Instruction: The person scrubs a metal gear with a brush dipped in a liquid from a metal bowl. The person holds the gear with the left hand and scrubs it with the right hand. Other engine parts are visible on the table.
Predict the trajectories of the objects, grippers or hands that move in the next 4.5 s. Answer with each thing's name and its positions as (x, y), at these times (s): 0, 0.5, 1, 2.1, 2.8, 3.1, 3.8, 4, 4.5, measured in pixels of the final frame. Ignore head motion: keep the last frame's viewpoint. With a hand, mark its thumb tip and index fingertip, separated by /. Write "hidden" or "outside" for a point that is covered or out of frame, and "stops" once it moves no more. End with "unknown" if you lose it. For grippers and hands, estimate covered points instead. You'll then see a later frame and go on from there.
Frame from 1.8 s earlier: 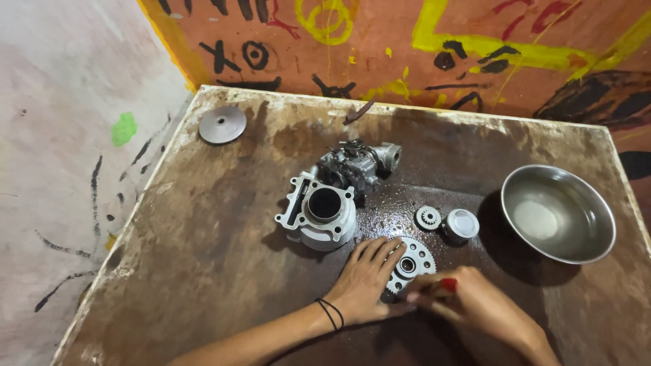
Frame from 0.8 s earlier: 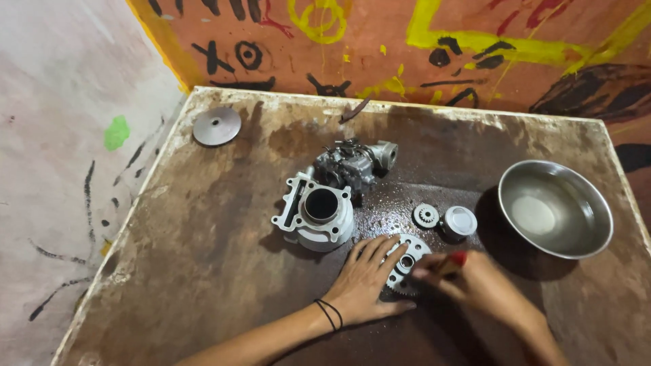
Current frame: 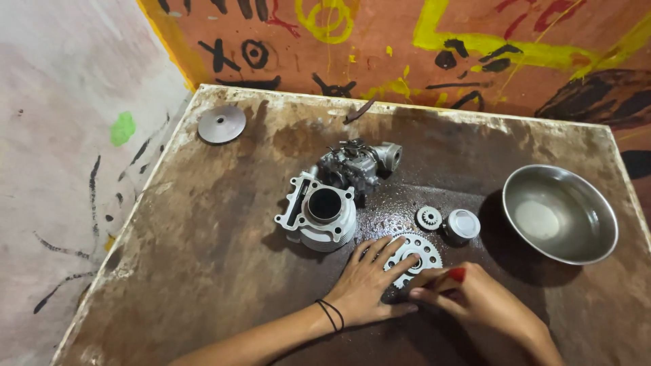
red-tipped wooden brush: (440, 284) (446, 271) (449, 264) (441, 276) (445, 278) (441, 274) (441, 277) (451, 265) (452, 265)
left hand: (412, 311)/(417, 254) (412, 311)/(413, 255) (413, 310)/(412, 253) (415, 314)/(412, 253) (410, 316)/(406, 262) (411, 318)/(406, 264) (413, 309)/(402, 245) (409, 308)/(401, 248) (410, 309)/(397, 249)
right hand: (414, 299)/(411, 287) (429, 280)/(425, 266) (431, 270)/(427, 256) (429, 288)/(415, 271) (420, 289)/(413, 277) (423, 284)/(416, 272) (425, 289)/(421, 281) (429, 271)/(428, 261) (430, 278)/(424, 265)

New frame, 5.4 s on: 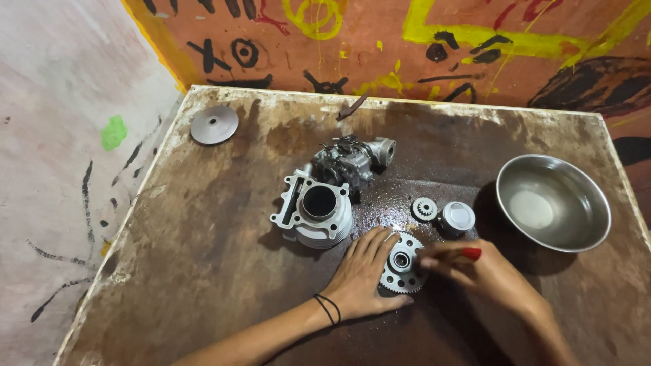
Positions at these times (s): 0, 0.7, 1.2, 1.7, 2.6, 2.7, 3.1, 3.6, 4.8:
red-tipped wooden brush: (449, 258) (469, 264) (448, 257) (454, 278) (454, 271) (453, 267) (449, 287) (452, 282) (449, 288)
right hand: (428, 269)/(418, 254) (456, 274)/(446, 254) (445, 272)/(437, 247) (453, 296)/(438, 276) (446, 286)/(437, 269) (444, 283)/(434, 260) (446, 303)/(434, 288) (450, 300)/(434, 272) (450, 305)/(437, 287)

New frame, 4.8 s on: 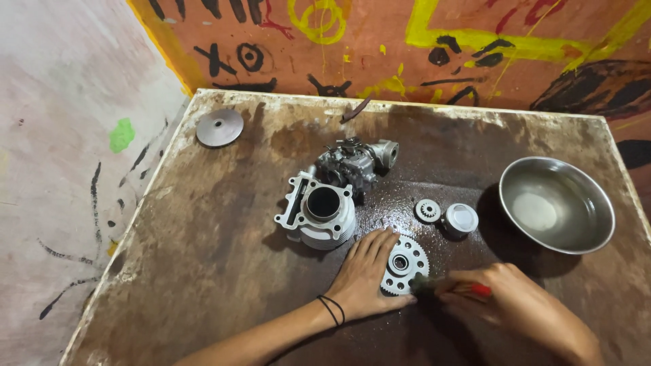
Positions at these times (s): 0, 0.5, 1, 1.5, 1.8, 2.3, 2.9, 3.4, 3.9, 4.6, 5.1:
red-tipped wooden brush: (452, 288) (450, 272) (453, 272) (448, 294) (450, 292) (449, 279) (451, 287) (454, 267) (457, 281) (450, 281) (452, 287)
right hand: (452, 304)/(440, 287) (446, 289)/(436, 265) (445, 288)/(438, 265) (447, 292)/(434, 268) (447, 308)/(436, 294) (445, 297)/(432, 274) (446, 304)/(434, 282) (446, 282)/(440, 261) (448, 298)/(435, 275) (451, 293)/(434, 267) (455, 288)/(436, 262)

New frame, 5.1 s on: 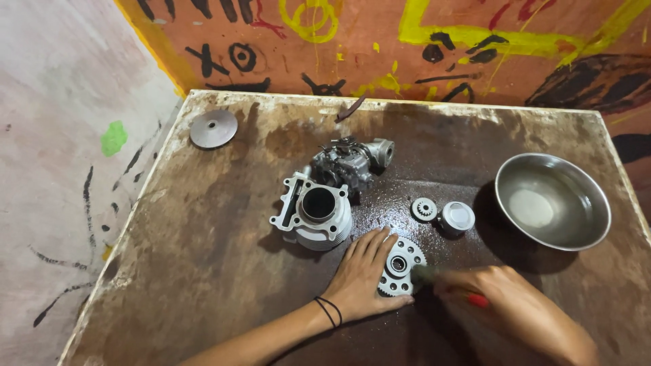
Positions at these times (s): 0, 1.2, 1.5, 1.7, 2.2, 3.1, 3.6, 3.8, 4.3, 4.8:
red-tipped wooden brush: (449, 288) (449, 270) (448, 274) (450, 295) (448, 274) (449, 272) (453, 292) (450, 277) (450, 288) (449, 288)
right hand: (452, 288)/(432, 262) (452, 286)/(436, 260) (442, 288)/(431, 258) (443, 289)/(429, 259) (449, 284)/(432, 257) (448, 281)/(434, 253) (444, 286)/(430, 259) (449, 288)/(433, 264) (448, 294)/(431, 271) (455, 300)/(439, 279)

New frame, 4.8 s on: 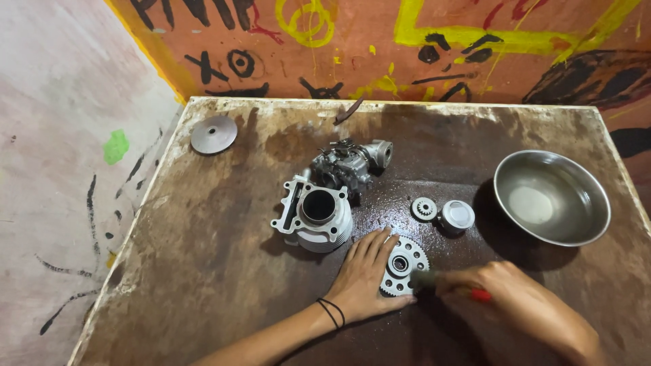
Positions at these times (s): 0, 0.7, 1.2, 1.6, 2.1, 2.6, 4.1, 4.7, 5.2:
red-tipped wooden brush: (450, 287) (453, 290) (451, 289) (453, 292) (453, 282) (455, 273) (450, 281) (454, 275) (455, 268)
right hand: (456, 298)/(440, 279) (447, 311)/(435, 298) (449, 298)/(436, 277) (450, 311)/(434, 296) (451, 291)/(441, 270) (449, 294)/(439, 273) (446, 296)/(436, 273) (452, 287)/(438, 264) (446, 291)/(436, 269)

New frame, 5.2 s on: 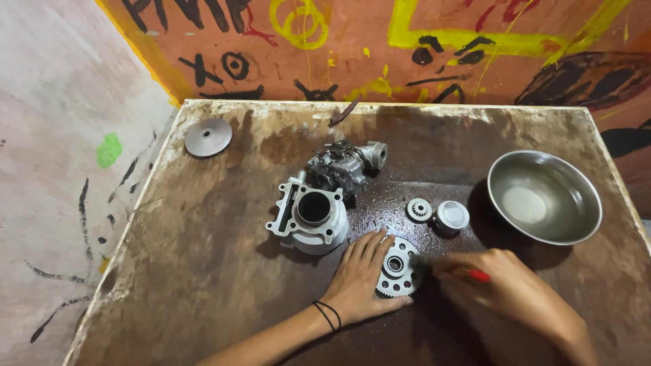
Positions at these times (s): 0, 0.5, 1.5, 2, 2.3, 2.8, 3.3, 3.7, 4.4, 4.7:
red-tipped wooden brush: (450, 268) (446, 282) (442, 277) (436, 274) (435, 273) (430, 247) (433, 246) (430, 244) (442, 232) (445, 232)
right hand: (441, 291)/(431, 270) (440, 296)/(430, 274) (434, 297)/(423, 273) (435, 292)/(421, 265) (428, 291)/(417, 265) (418, 255)/(421, 245) (422, 253)/(428, 239) (420, 256)/(423, 249) (431, 241)/(436, 233) (432, 238)/(441, 234)

